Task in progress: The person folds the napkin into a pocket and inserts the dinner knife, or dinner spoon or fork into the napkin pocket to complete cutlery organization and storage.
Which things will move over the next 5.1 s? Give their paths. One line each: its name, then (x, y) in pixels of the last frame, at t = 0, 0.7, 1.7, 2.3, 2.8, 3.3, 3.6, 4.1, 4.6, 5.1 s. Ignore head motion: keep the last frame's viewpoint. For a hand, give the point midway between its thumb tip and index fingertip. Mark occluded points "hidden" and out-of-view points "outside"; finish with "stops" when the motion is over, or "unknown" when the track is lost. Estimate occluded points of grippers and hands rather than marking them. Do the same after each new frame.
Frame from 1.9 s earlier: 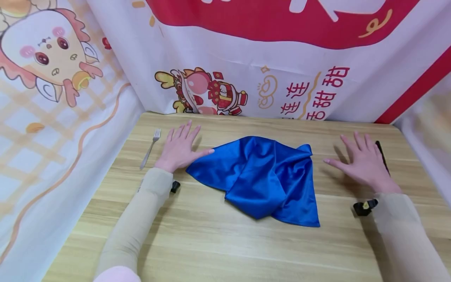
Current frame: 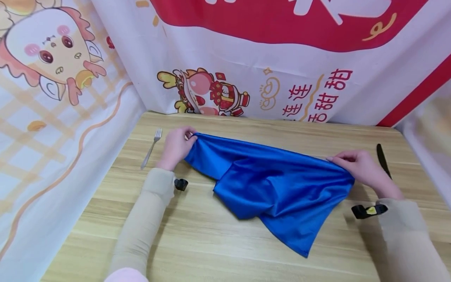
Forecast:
blue satin napkin: (273, 182) (271, 185) (275, 175) (274, 172) (275, 173) (274, 164) (270, 180) (268, 190) (268, 194) (264, 198)
left hand: (194, 135) (200, 146) (192, 138) (189, 147) (210, 176) (182, 163) (183, 158) (214, 169) (216, 190) (220, 175)
right hand: (327, 160) (311, 150) (326, 162) (332, 166) (331, 197) (351, 174) (348, 167) (331, 160) (314, 181) (310, 173)

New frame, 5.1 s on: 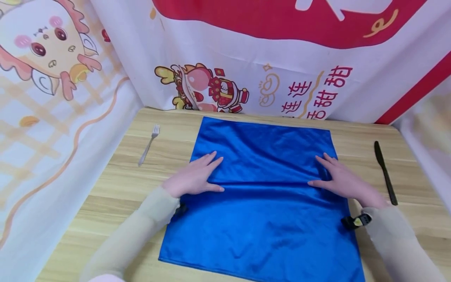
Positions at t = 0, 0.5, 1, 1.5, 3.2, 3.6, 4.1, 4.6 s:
blue satin napkin: (263, 196) (261, 195) (261, 196) (262, 196) (261, 195) (260, 194) (261, 195) (270, 165)
left hand: (218, 173) (219, 175) (221, 169) (237, 187) (199, 121) (198, 122) (197, 128) (191, 104)
right hand: (309, 170) (302, 158) (286, 168) (278, 178) (318, 127) (318, 128) (320, 126) (355, 103)

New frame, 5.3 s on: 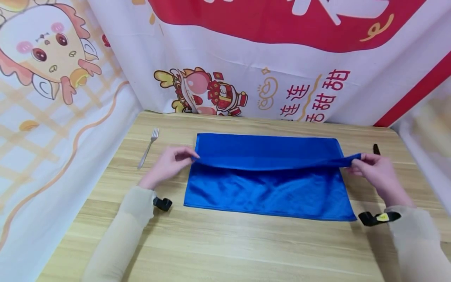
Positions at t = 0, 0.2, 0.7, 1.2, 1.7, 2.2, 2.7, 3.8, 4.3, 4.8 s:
blue satin napkin: (269, 173) (269, 174) (269, 174) (268, 176) (268, 177) (261, 162) (263, 162) (263, 165) stops
left hand: (193, 157) (193, 172) (194, 179) (184, 171) (190, 202) (186, 180) (187, 181) (185, 179) (186, 145) (192, 134)
right hand: (348, 161) (342, 174) (340, 184) (356, 179) (340, 207) (328, 188) (337, 182) (334, 187) (337, 160) (325, 142)

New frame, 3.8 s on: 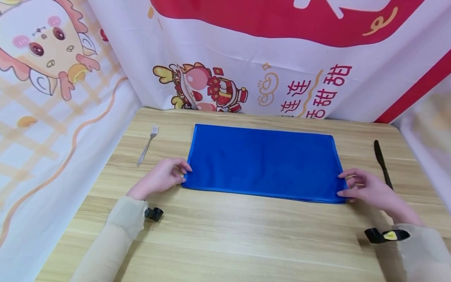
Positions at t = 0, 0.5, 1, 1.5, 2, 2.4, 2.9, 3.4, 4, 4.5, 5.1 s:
left hand: (185, 176) (186, 142) (192, 131) (195, 128) (193, 127) (191, 125) (208, 121) (253, 136) (295, 153) (311, 138) (310, 141)
right hand: (334, 184) (338, 157) (326, 139) (325, 134) (326, 132) (327, 135) (330, 142) (338, 162) (337, 183) (333, 192) (330, 195)

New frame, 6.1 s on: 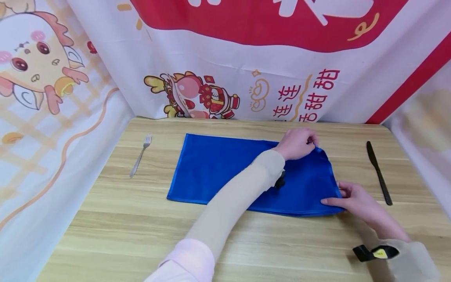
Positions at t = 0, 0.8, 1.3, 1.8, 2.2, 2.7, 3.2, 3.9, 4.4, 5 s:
blue satin napkin: (254, 175) (255, 177) (256, 176) (256, 177) (271, 182) (282, 179) (290, 179) (293, 180) (267, 177) (257, 174)
left hand: (313, 145) (313, 148) (305, 140) (307, 142) (311, 135) (306, 130) (308, 128) (289, 122) (254, 118) (223, 137)
right hand: (319, 192) (327, 186) (328, 190) (328, 197) (344, 203) (356, 194) (377, 182) (341, 188) (284, 188) (228, 201)

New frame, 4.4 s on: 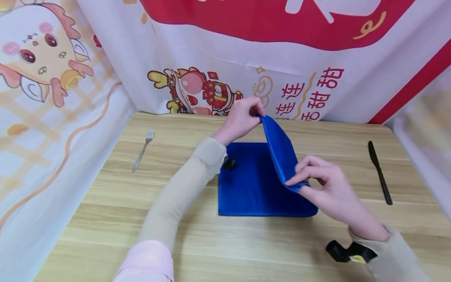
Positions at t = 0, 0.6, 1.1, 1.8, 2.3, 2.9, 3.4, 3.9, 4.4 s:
blue satin napkin: (271, 174) (260, 171) (258, 174) (259, 173) (258, 174) (253, 177) (253, 179) (258, 176) (262, 167)
left hand: (258, 116) (226, 134) (221, 141) (221, 144) (219, 146) (216, 150) (217, 199) (224, 205) (231, 197)
right hand: (288, 185) (231, 197) (226, 202) (229, 210) (225, 201) (230, 203) (278, 207) (288, 200) (295, 190)

